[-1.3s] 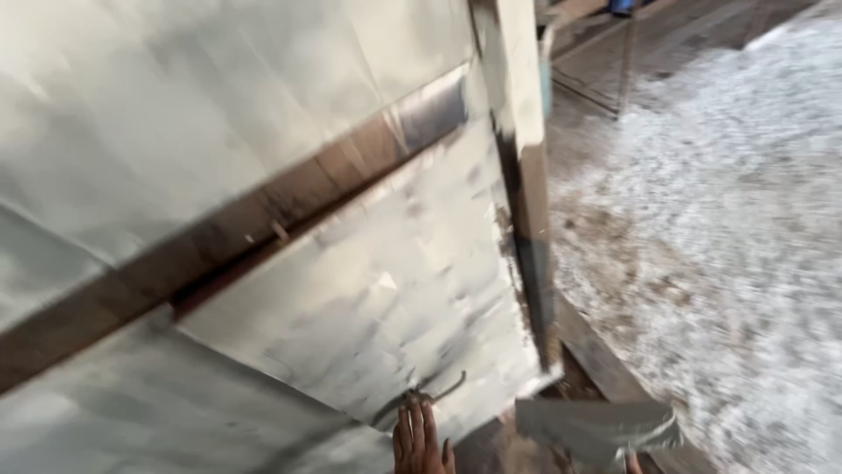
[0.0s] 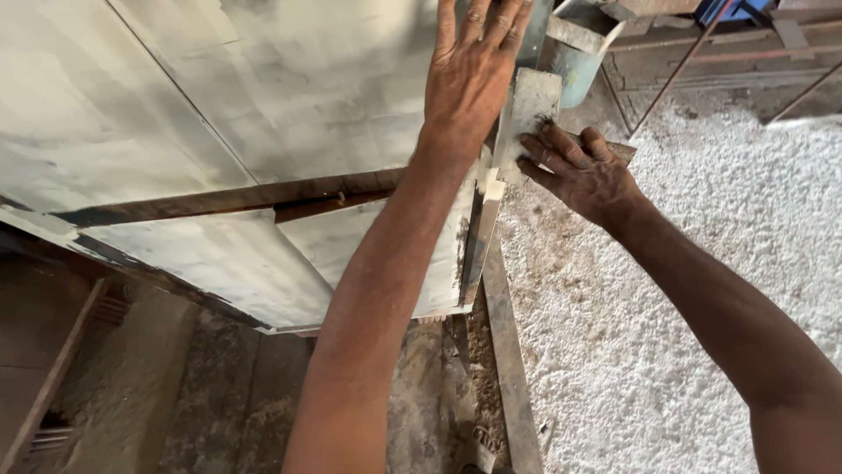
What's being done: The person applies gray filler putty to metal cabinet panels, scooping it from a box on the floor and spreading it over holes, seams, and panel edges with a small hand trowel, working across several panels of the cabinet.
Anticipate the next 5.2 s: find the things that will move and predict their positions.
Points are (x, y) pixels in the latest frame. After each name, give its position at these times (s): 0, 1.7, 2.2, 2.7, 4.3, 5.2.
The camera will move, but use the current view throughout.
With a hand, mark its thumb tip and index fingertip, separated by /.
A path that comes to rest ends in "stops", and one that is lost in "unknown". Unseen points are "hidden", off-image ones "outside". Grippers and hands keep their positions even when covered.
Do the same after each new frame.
wide T-shaped putty knife: (539, 121) (561, 150) (608, 72) (580, 137) (547, 196) (501, 248)
right hand: (571, 163)/(521, 160) (576, 199)/(544, 188) (589, 128)/(555, 110) (556, 189)/(525, 170) (518, 226)/(506, 205) (506, 245)/(500, 240)

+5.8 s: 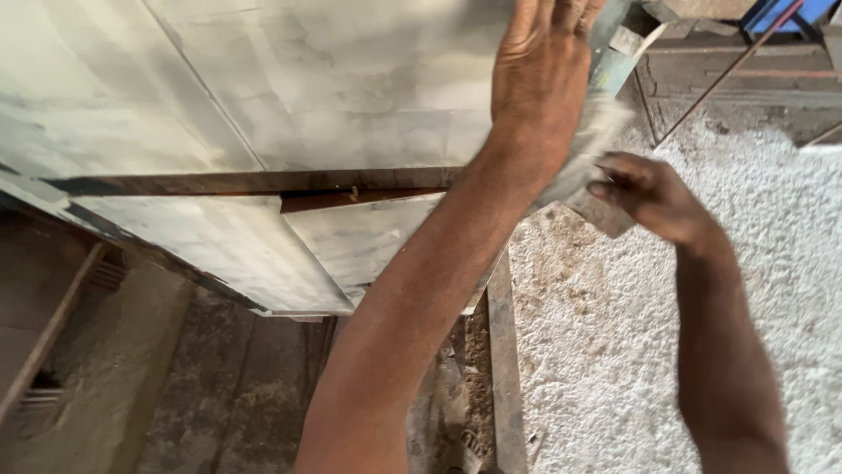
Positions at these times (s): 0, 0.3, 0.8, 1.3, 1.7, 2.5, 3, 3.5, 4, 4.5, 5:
wide T-shaped putty knife: (589, 165) (576, 260) (562, 149) (461, 272) (382, 367) (153, 360) (108, 189) (72, 207) (76, 213) (116, 177) (170, 239)
left hand: (511, 56)/outside (516, 56)/outside (567, 28)/outside (414, 133)/(411, 99) (67, 185)/(54, 160) (23, 125)/outside (23, 107)/outside (24, 113)/outside (26, 122)/outside outside outside
right hand: (602, 191)/(586, 156) (566, 268)/(561, 262) (534, 160)/(529, 159) (512, 303)/(524, 287) (364, 395)/(386, 360) (134, 397)/(170, 359) (70, 227)/(101, 200) (47, 233)/(70, 206) (57, 244)/(81, 214) (113, 222)/(77, 188) (157, 266)/(131, 237)

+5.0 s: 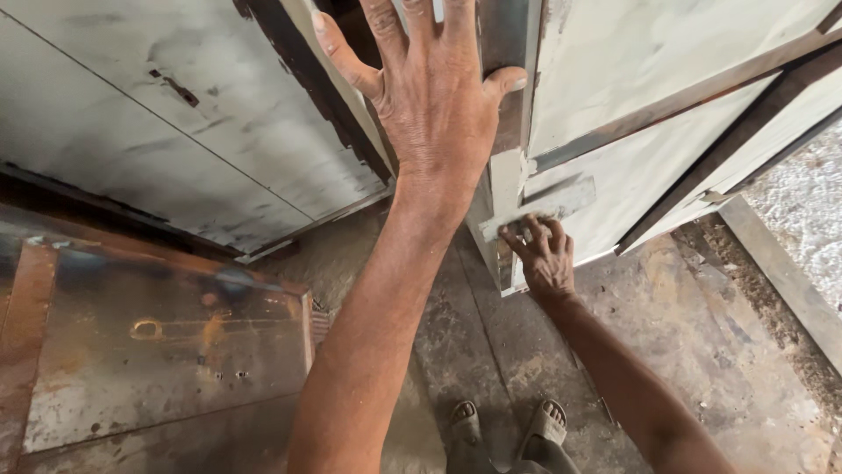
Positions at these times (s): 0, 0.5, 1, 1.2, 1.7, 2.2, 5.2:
wide T-shaped putty knife: (539, 211) (554, 159) (539, 233) (591, 266) (509, 268) (571, 209) outside
left hand: (523, 71)/outside (517, 54)/outside (525, 46)/outside (516, 49)/outside (535, 58)/outside (552, 63)/outside unknown
right hand: (527, 246)/(498, 225) (538, 208)/(510, 191) (543, 268)/(517, 242) (583, 282)/(599, 261) (511, 269)/(506, 257) (537, 236)/(570, 223) outside

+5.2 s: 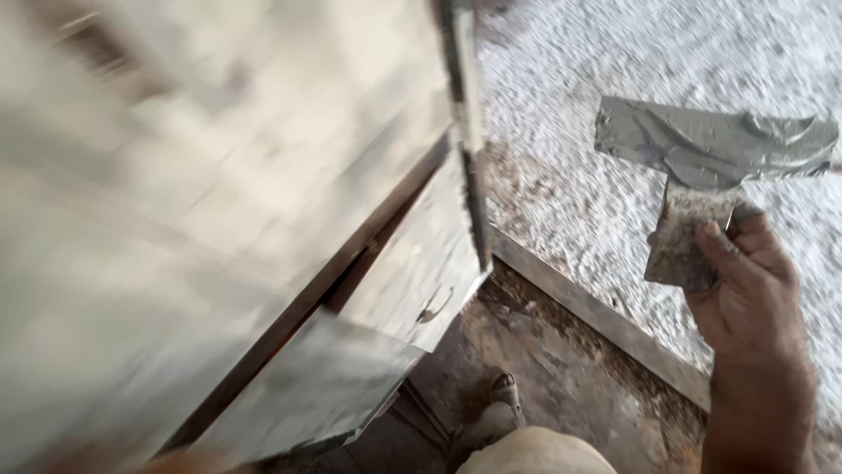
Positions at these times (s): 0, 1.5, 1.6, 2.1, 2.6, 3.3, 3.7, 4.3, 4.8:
wide T-shaped putty knife: (708, 165) (462, 55) (440, 61) (380, 38) outside outside outside outside outside
right hand: (710, 232)/(705, 200) (561, 63)/(554, 72) (542, 50)/(537, 59) outside outside outside outside outside outside

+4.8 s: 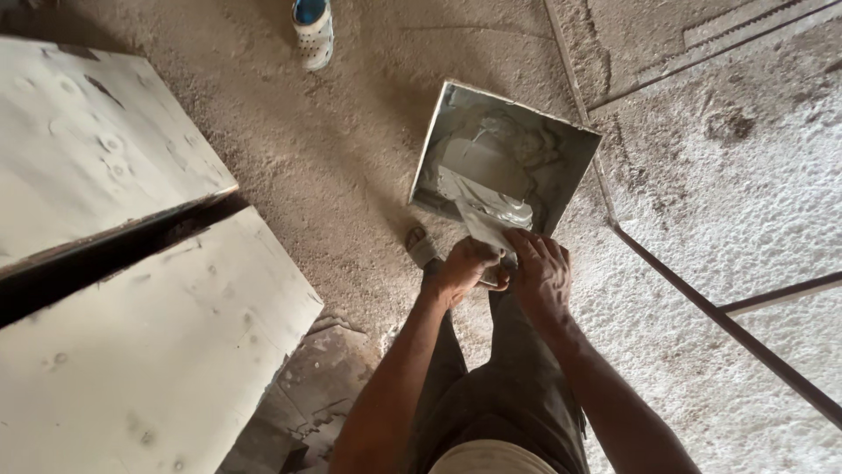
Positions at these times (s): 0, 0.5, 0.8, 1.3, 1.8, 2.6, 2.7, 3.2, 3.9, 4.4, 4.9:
wide T-shaped putty knife: (485, 203) (473, 217) (474, 213) (477, 244) (490, 206) (491, 221) (502, 229) (495, 267) (448, 202) (368, 282) (18, 329)
flat rectangular metal scraper: (487, 228) (498, 207) (518, 204) (529, 206) (564, 261) (541, 257) (541, 248) (561, 178) (558, 149) (558, 149) hidden
left hand: (508, 250)/(509, 247) (494, 259)/(498, 243) (499, 247)/(496, 229) (505, 276)/(508, 269) (497, 242)/(493, 220) (489, 260)/(466, 216) (496, 267)/(483, 220) (486, 283)/(472, 242) (451, 217)/(435, 208) (421, 292)/(394, 259) outside
right hand: (503, 248)/(501, 216) (502, 216)/(509, 217) (515, 207)/(524, 206) (530, 198)/(543, 191) (572, 256)/(568, 256) (573, 273)/(543, 251) (559, 254)/(534, 238) (560, 162)/(568, 153) (524, 198)/(527, 185) (388, 326)/(368, 276) (162, 341)/(139, 332)

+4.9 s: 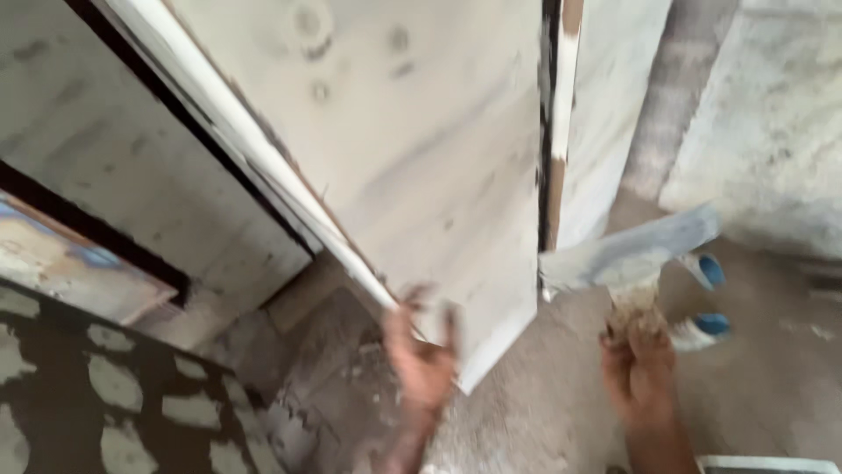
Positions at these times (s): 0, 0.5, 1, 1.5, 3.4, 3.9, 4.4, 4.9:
wide T-shaped putty knife: (631, 261) (489, 136) outside outside hidden hidden (358, 184) (431, 295)
left hand: (443, 316)/(428, 294) (283, 165)/(226, 186) (280, 168)/(230, 189) (284, 174)/(237, 190) (305, 161)/(259, 172) (278, 200)/(258, 186) (196, 345)/(208, 284) (316, 390)/(312, 362)
right hand: (635, 329)/(634, 315) (507, 163)/(500, 158) outside outside unknown

